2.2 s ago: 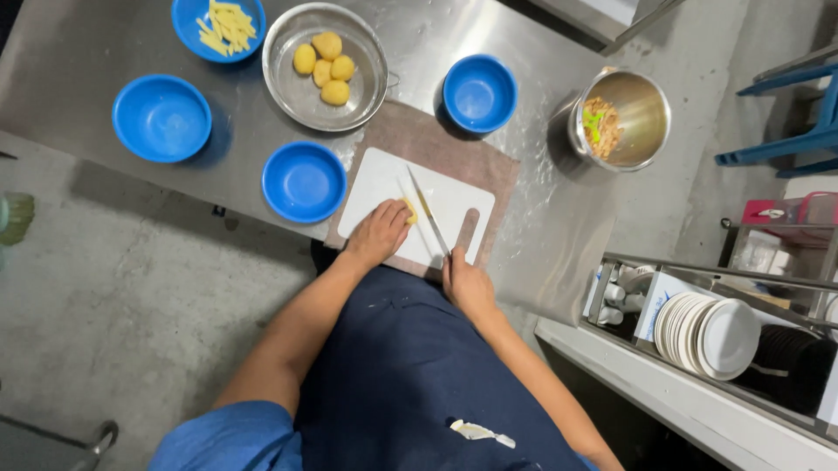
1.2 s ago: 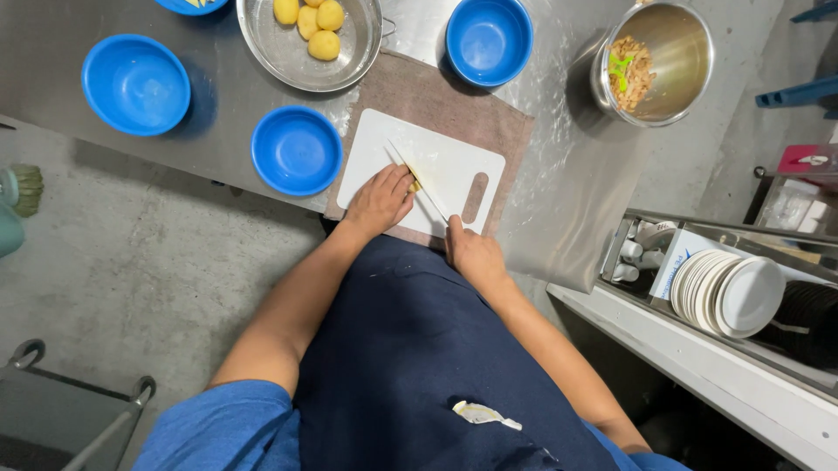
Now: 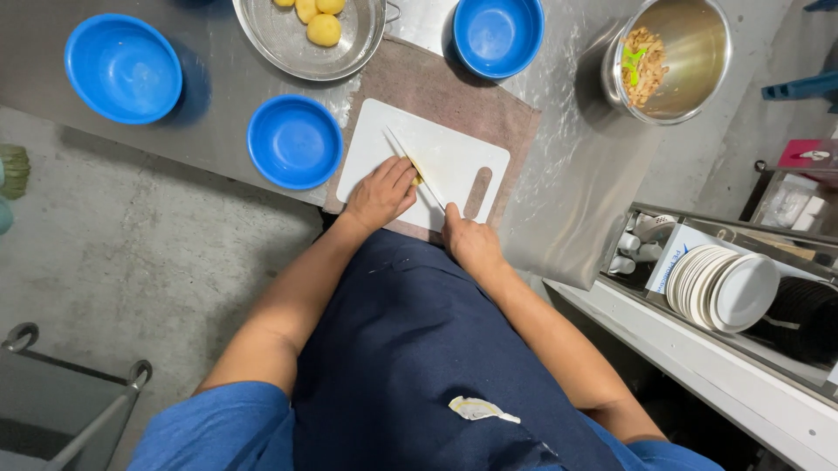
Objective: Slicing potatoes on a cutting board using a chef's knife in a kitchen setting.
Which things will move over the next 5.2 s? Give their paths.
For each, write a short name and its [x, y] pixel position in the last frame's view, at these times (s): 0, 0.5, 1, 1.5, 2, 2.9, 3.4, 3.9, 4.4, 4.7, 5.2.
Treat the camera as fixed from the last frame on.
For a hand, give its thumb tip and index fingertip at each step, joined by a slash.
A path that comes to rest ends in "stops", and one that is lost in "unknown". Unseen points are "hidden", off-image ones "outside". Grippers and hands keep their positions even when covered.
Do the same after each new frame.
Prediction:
chef's knife with red and black handle: [431, 191] [422, 177] [406, 157] [410, 156] [419, 169] [429, 171] [431, 169] [431, 167] [425, 189] stops
small potato slice: hidden hidden hidden hidden [424, 170] [430, 170] [428, 166] [437, 152] stops
right hand: [445, 225]/[455, 220] [442, 215]/[448, 208] [433, 200]/[436, 192] [426, 190]/[437, 184] [437, 204]/[438, 179] [441, 210]/[440, 166] [446, 207]/[442, 172] [443, 201]/[450, 187] [441, 221]/[446, 209] [444, 225]/[447, 210] [449, 228]/[453, 220]

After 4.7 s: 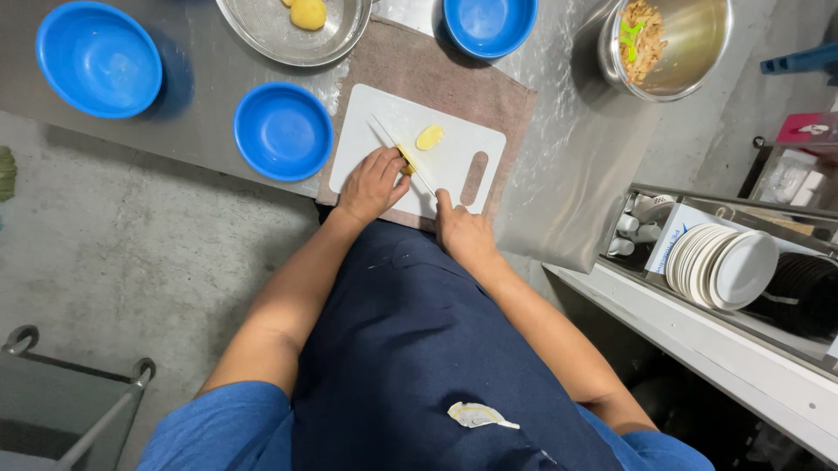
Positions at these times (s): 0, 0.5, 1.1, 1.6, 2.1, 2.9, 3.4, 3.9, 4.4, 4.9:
chef's knife with red and black handle: [420, 178] [422, 179] [420, 174] [410, 160] [404, 157] [404, 154] [424, 155] [409, 172] stops
peeled potato piece: [405, 165] [406, 164] [405, 162] [403, 161] [403, 162] [404, 166] [399, 162] [385, 153] stops
left hand: [405, 178]/[403, 161] [406, 175]/[404, 159] [406, 173]/[405, 156] [405, 174]/[404, 156] [406, 177]/[403, 160] [403, 179]/[402, 161] [400, 172]/[396, 158] [389, 161]/[380, 147] [393, 170]/[383, 153] [392, 172]/[382, 153]
right hand: [440, 214]/[443, 199] [445, 216]/[450, 209] [443, 209]/[449, 201] [437, 201]/[439, 190] [432, 195]/[433, 179] [424, 188]/[429, 171] [439, 192]/[446, 178] [427, 204]/[433, 192] stops

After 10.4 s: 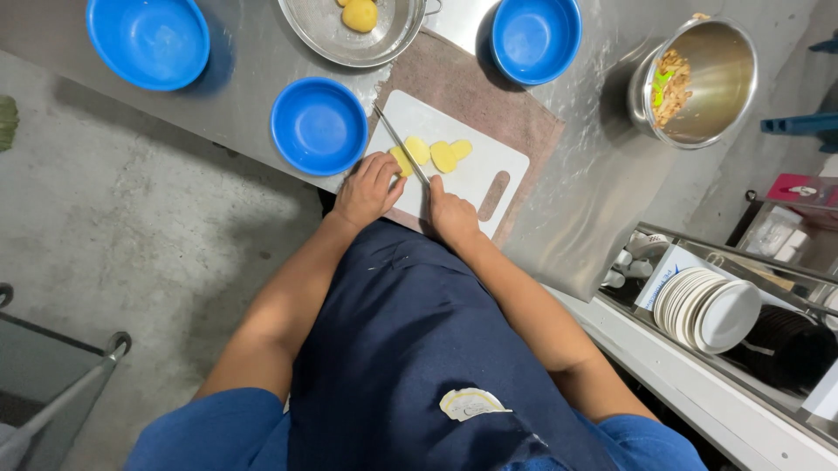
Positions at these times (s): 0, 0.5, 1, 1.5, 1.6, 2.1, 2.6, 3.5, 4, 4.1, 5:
chef's knife with red and black handle: [411, 161] [415, 168] [433, 177] [438, 189] [438, 194] [441, 201] stops
peeled potato piece: [399, 162] [401, 165] [403, 167] [403, 167] [403, 167] [404, 172] [411, 183] stops
left hand: [402, 180]/[396, 170] [404, 186]/[398, 174] [400, 192]/[394, 176] [396, 197]/[379, 162] [402, 193]/[386, 156] [409, 188]/[397, 149] [412, 198]/[414, 178] stops
right hand: [432, 197]/[438, 186] [435, 201]/[441, 189] [447, 207]/[454, 202] [449, 215]/[459, 210] [451, 218]/[461, 212] [454, 225]/[462, 215] [458, 227]/[464, 218] [455, 234]/[460, 224] stops

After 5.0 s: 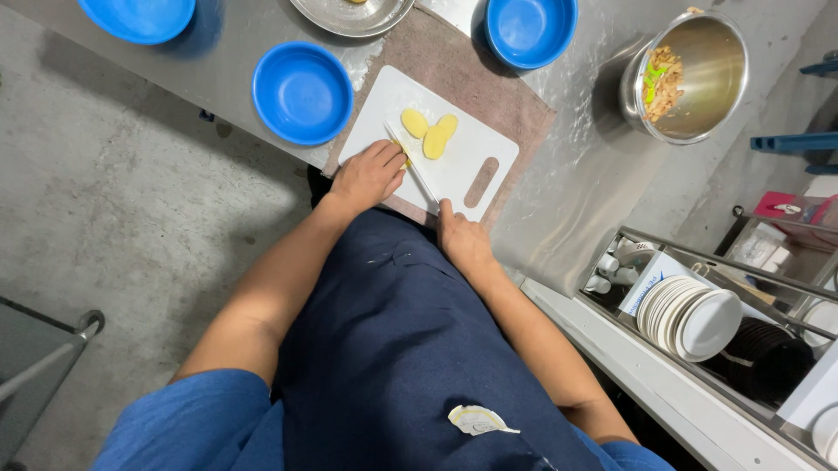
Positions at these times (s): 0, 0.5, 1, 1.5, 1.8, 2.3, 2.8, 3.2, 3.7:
chef's knife with red and black handle: [422, 182] [422, 181] [425, 167] [431, 163] [433, 165] [442, 181] stops
left hand: [402, 173]/[403, 159] [401, 173]/[404, 158] [401, 172]/[402, 154] [381, 165]/[379, 161] [391, 162]/[376, 171] [456, 53]/[462, 36] outside outside outside
right hand: [443, 220]/[448, 211] [442, 220]/[449, 212] [437, 201]/[448, 191] [452, 196]/[453, 185] [446, 192]/[456, 190] [483, 120]/[508, 95] outside outside outside

